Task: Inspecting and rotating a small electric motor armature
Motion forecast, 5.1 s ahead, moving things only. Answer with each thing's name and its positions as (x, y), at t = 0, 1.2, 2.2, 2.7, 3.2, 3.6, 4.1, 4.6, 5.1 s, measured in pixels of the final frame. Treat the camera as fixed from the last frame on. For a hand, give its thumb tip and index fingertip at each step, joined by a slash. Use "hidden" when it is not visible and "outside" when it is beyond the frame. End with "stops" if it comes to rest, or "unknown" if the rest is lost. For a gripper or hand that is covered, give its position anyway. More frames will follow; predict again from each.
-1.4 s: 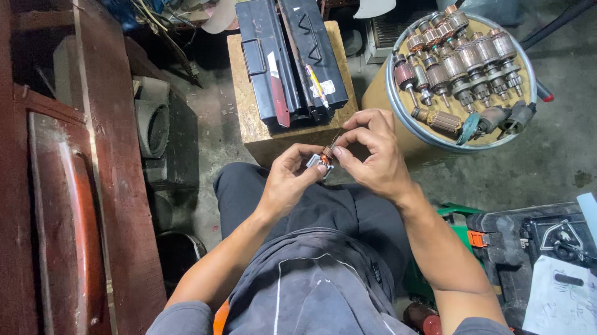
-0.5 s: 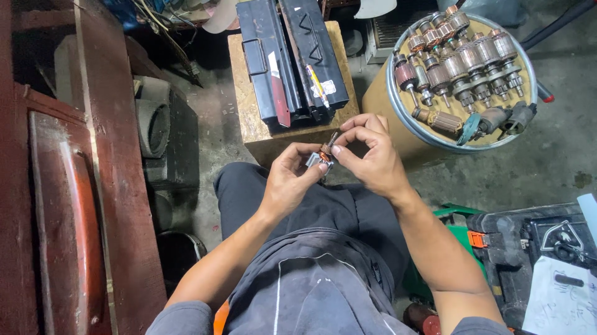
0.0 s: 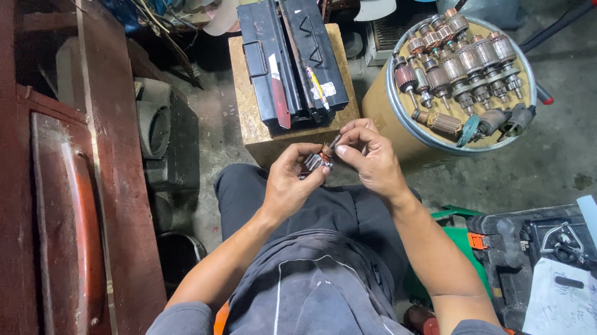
left hand: (328, 168)/(320, 147) (327, 169)/(321, 151) (317, 166)/(321, 153) (319, 167)/(328, 162) (320, 165)/(329, 160) (318, 170)/(328, 156) (321, 166)/(312, 147) (327, 169)/(316, 150) (324, 168)/(320, 149)
right hand: (337, 148)/(339, 145) (334, 150)/(336, 148) (335, 151)/(337, 144) (340, 151)/(344, 154) (341, 151)/(341, 160) (336, 155)/(344, 156) (342, 149)/(345, 143) (333, 148)/(335, 149) (331, 152)/(330, 146)

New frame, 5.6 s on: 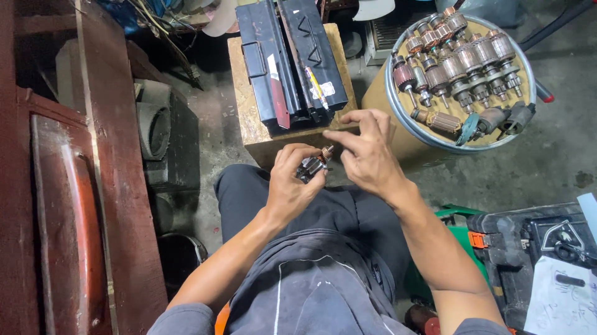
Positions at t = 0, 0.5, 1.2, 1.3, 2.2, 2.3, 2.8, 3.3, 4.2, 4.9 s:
left hand: (326, 170)/(320, 151) (327, 168)/(317, 149) (316, 166)/(324, 150) (316, 166)/(326, 152) (321, 170)/(326, 151) (321, 170)/(322, 148) (323, 175)/(325, 154) (316, 163)/(328, 155) stops
right hand: (350, 147)/(329, 139) (341, 147)/(332, 138) (335, 148)/(342, 149) (336, 149)/(343, 150) (336, 143)/(333, 143) (339, 141)/(336, 136) (340, 149)/(337, 149) (344, 143)/(336, 137) (340, 158)/(339, 158) (350, 139)/(351, 139)

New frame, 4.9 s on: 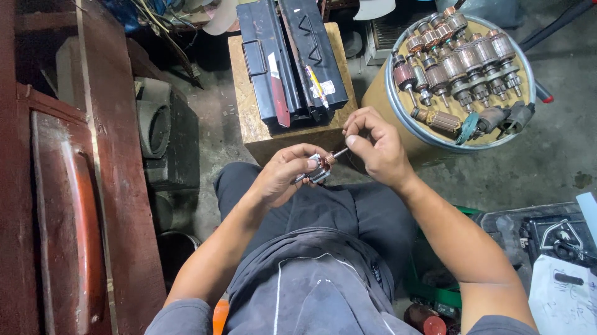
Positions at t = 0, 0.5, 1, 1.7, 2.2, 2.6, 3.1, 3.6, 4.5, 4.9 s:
small motor armature with copper windings: (318, 167) (317, 158) (320, 155) (320, 155) (321, 158) (320, 159) (316, 157) (311, 156) (313, 173) (318, 171)
left hand: (317, 162)/(328, 154) (309, 153)/(319, 143) (313, 151)/(317, 137) (318, 154)/(315, 137) (316, 154)/(319, 139) (312, 155)/(320, 140) (308, 154)/(317, 139) (300, 153)/(312, 137) (308, 168)/(321, 155) (318, 165)/(325, 154)
right hand: (350, 138)/(351, 138) (389, 105)/(390, 103) (339, 156)/(340, 141) (339, 152)/(330, 143) (346, 151)/(335, 149) (346, 152)/(338, 149) (345, 154)/(337, 150) (342, 141)/(343, 118) (337, 137)/(332, 140) (340, 138)/(333, 143)

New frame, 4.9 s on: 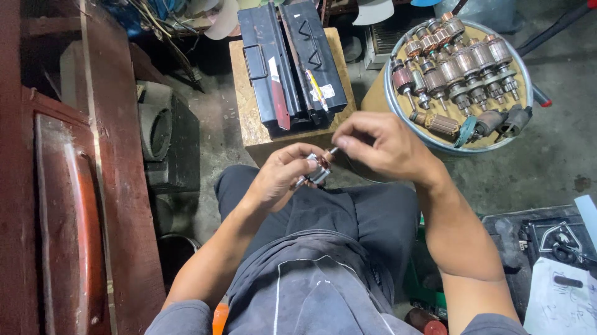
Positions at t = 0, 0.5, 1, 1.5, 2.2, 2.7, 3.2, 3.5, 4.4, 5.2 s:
small motor armature with copper windings: (317, 170) (316, 166) (315, 166) (314, 167) (318, 173) (318, 170) (318, 163) (317, 170) (321, 158) (318, 158)
left hand: (316, 165)/(324, 154) (309, 160)/(319, 152) (309, 160)/(319, 151) (312, 160)/(318, 151) (316, 170)/(329, 157) (326, 173)/(328, 156) (315, 159)/(322, 146) (325, 169)/(328, 155) (315, 155)/(318, 144) (323, 157)/(318, 142)
right hand: (339, 137)/(332, 143) (337, 174)/(345, 132) (343, 156)/(341, 154) (343, 155)/(345, 150) (345, 148)/(340, 147) (343, 149)/(343, 150) (344, 142)/(344, 139) (341, 143)/(342, 142) (341, 164)/(338, 140) (341, 156)/(328, 151)

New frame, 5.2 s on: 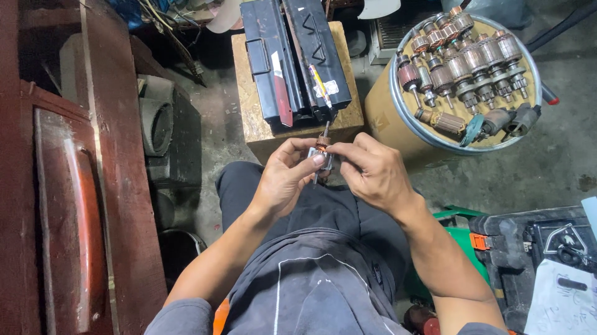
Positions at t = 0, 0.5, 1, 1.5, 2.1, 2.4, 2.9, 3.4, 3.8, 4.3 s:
left hand: (324, 156)/(319, 140) (322, 156)/(324, 143) (325, 156)/(326, 145) (326, 157)/(327, 146) (325, 156)/(320, 139) (319, 150)/(321, 138) (317, 153)/(324, 139) (327, 169)/(320, 140) stops
right hand: (343, 155)/(330, 150) (346, 151)/(343, 148) (344, 145)/(344, 143) (341, 143)/(342, 141) (344, 151)/(331, 150) (349, 150)/(332, 145) (347, 150)/(336, 148) stops

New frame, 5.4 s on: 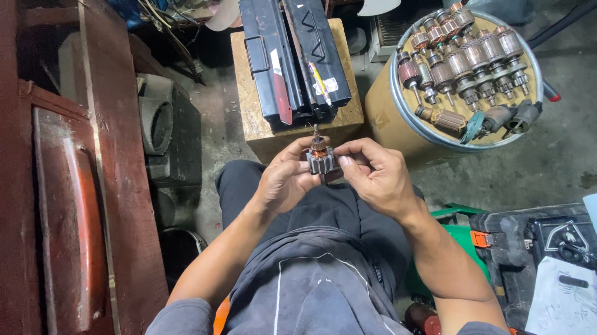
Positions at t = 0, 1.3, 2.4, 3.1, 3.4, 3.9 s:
left hand: (308, 167)/(323, 140) (308, 162)/(321, 136) (309, 161)/(323, 134) (305, 154)/(320, 133) (307, 152)/(317, 132) (317, 159)/(325, 139)
right hand: (345, 161)/(339, 155) (344, 162)/(337, 156) (347, 160)/(339, 155) (341, 166)/(332, 160) (334, 172)/(322, 165) (334, 146)/(336, 139)

